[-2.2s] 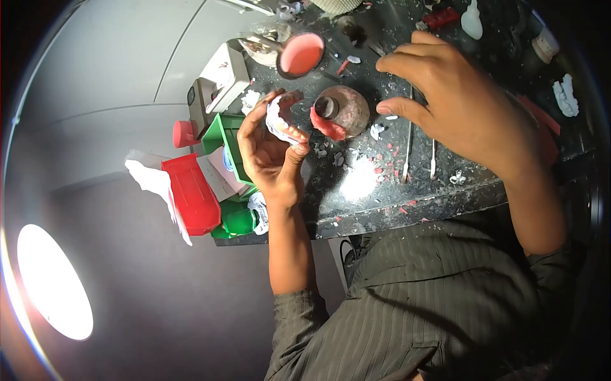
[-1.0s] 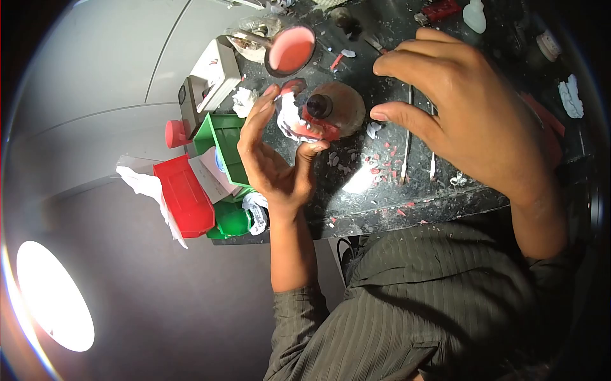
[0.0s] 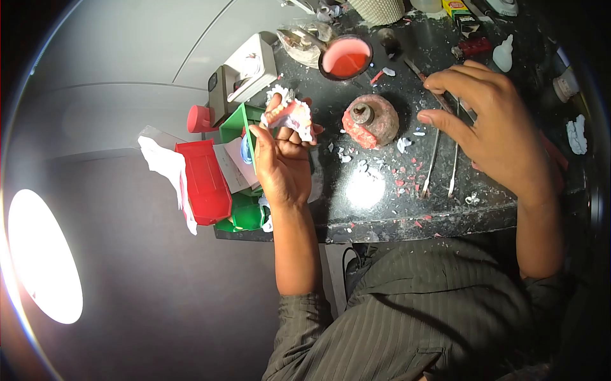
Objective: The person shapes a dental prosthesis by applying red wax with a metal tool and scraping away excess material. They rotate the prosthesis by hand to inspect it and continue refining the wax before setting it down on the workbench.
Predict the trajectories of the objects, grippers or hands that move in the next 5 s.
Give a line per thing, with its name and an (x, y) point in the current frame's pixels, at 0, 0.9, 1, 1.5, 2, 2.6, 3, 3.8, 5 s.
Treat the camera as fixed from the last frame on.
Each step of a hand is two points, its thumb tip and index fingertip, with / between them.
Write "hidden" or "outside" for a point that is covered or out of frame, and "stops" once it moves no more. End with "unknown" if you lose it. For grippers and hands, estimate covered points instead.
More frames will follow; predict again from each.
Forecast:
pink wax denture on white plaster cast: (291, 116) (302, 117) (303, 116) (330, 123) (334, 123) (280, 143) (294, 126) (326, 124) (324, 125)
left hand: (253, 127)/(275, 99) (304, 141)/(295, 104) (317, 140)/(291, 102) (367, 150)/(312, 104) (379, 153)/(313, 94) (230, 146)/(278, 124) (306, 145)/(282, 111) (351, 152)/(313, 107) (348, 147)/(310, 115)
right hand: (435, 116)/(439, 85) (433, 121)/(437, 89) (433, 122)/(439, 89) (432, 129)/(438, 96) unknown

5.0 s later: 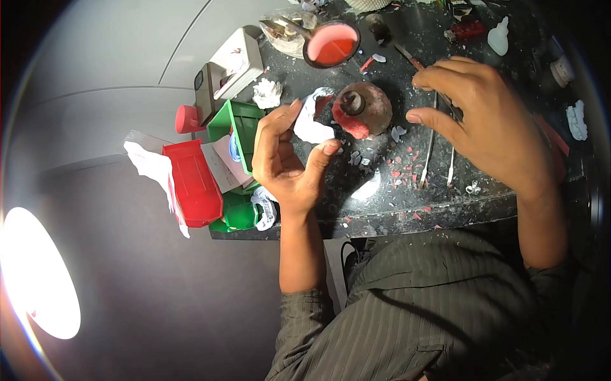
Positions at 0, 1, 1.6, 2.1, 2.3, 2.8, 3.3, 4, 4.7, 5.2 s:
pink wax denture on white plaster cast: (312, 117) (272, 139) (268, 153) (269, 152) (283, 146) (334, 166) (324, 150) (244, 134) (246, 134) (302, 170)
wooden-handled wax knife: (420, 68) (420, 68) (420, 68) (420, 68) (420, 68) (420, 68) (420, 68) (427, 77) (406, 46) (399, 55)
left hand: (338, 139)/(297, 107) (225, 139)/(255, 140) (217, 150)/(257, 141) (225, 146)/(258, 144) (235, 136)/(281, 135) (310, 146)/(326, 162) (334, 178)/(320, 140) (271, 128)/(249, 121) (266, 129)/(242, 115) (328, 174)/(287, 146)
right hand: (424, 112)/(429, 78) (422, 99)/(430, 74) (423, 89)/(432, 74) (422, 90)/(432, 76) (420, 88)/(431, 75) (365, 180)/(357, 152) (362, 170)/(357, 144) (431, 83)/(431, 62) (413, 58)/(399, 30) (413, 65)/(400, 39)

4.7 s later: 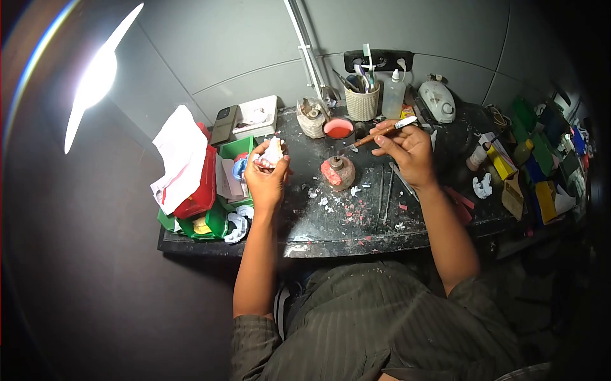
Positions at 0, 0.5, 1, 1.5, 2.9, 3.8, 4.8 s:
pink wax denture on white plaster cast: (272, 154) (298, 189) (311, 201) (310, 205) (312, 206) (317, 207) (311, 202)
wooden-handled wax knife: (378, 133) (374, 137) (362, 157) (358, 165) (355, 168) (356, 169) (376, 141)
left hand: (288, 156)/(274, 143) (314, 195)/(295, 171) (328, 207)/(304, 182) (329, 212)/(306, 187) (333, 217)/(308, 189) (331, 217)/(306, 188) (326, 211)/(305, 182)
right hand: (380, 136)/(378, 126) (379, 140)/(377, 130) (367, 158)/(363, 147) (359, 165)/(357, 155) (357, 170)/(354, 155) (356, 169)/(354, 156) (384, 138)/(381, 131)

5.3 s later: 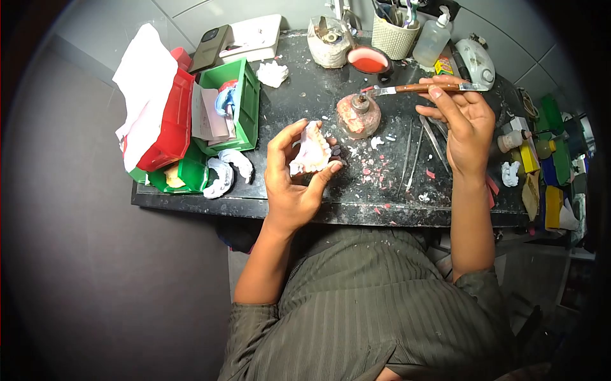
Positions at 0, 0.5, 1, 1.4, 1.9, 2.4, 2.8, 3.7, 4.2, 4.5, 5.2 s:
pink wax denture on white plaster cast: (311, 150) (304, 152) (317, 149) (381, 164) (356, 157) (318, 75) (330, 83) (333, 91) (342, 95) (342, 97) (270, 77)
wooden-handled wax knife: (422, 88) (425, 88) (410, 142) (410, 118) stops
left hand: (337, 164)/(305, 123) (336, 164)/(288, 123) (348, 157)/(303, 120) (377, 169)/(363, 136) (331, 160)/(350, 138) (326, 99)/(304, 58) (341, 106)/(320, 64) (344, 114)/(322, 71) (350, 123)/(326, 70) (351, 126)/(330, 74) (259, 88)/(258, 62)
right hand: (437, 90)/(435, 79) (440, 90)/(437, 77) (418, 111)/(427, 113) (394, 162)/(383, 152) (416, 158)/(406, 140) (425, 154)/(428, 141) (408, 156)/(409, 133) (393, 158)/(397, 138) (396, 162)/(400, 142) (398, 160)/(401, 142) (402, 151)/(406, 134)

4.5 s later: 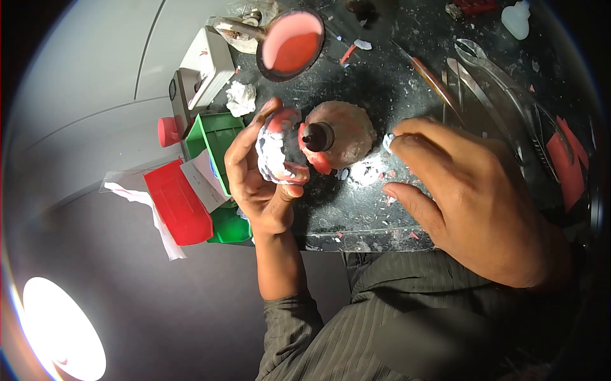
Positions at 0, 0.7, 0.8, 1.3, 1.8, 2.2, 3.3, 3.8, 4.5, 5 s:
pink wax denture on white plaster cast: (280, 147) (197, 181) (204, 194) (252, 267) (234, 188) (261, 160) (293, 163) (249, 247) (263, 277) (282, 324)
left hand: (307, 192)/(250, 117) (187, 225)/(183, 161) (185, 236)/(195, 173) (212, 307)/(243, 240) (239, 217)/(227, 177) (294, 177)/(231, 155) (337, 183)/(256, 157) (195, 277)/(250, 225) (208, 267)/(253, 245) (228, 288)/(279, 289)
right hand: (413, 193)/(414, 157) (410, 188)/(412, 150) (407, 194)/(409, 156) (408, 187)/(416, 148) (419, 177)/(425, 136) (426, 184)/(432, 145) (428, 184)/(434, 144) (418, 186)/(422, 144) (408, 191)/(417, 147) (408, 189)/(416, 145)

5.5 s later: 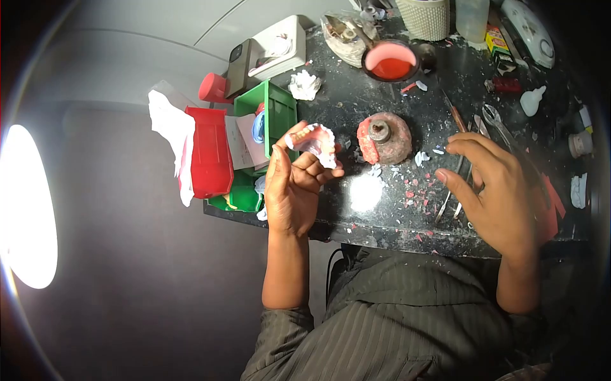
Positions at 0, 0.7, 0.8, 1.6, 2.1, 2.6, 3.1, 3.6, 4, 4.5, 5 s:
pink wax denture on white plaster cast: (314, 144) (347, 127) (355, 129) (280, 122) (299, 156) (309, 137) (333, 116) (366, 116) (326, 135) (337, 242) (318, 142)
left hand: (267, 149)/(303, 126) (360, 159)/(334, 102) (364, 159)/(342, 104) (265, 137)/(270, 110) (256, 159)/(287, 126) (339, 169)/(292, 108) (356, 152)/(321, 91) (377, 155)/(363, 87) (319, 175)/(311, 116) (246, 272)/(352, 203) (350, 168)/(306, 121)

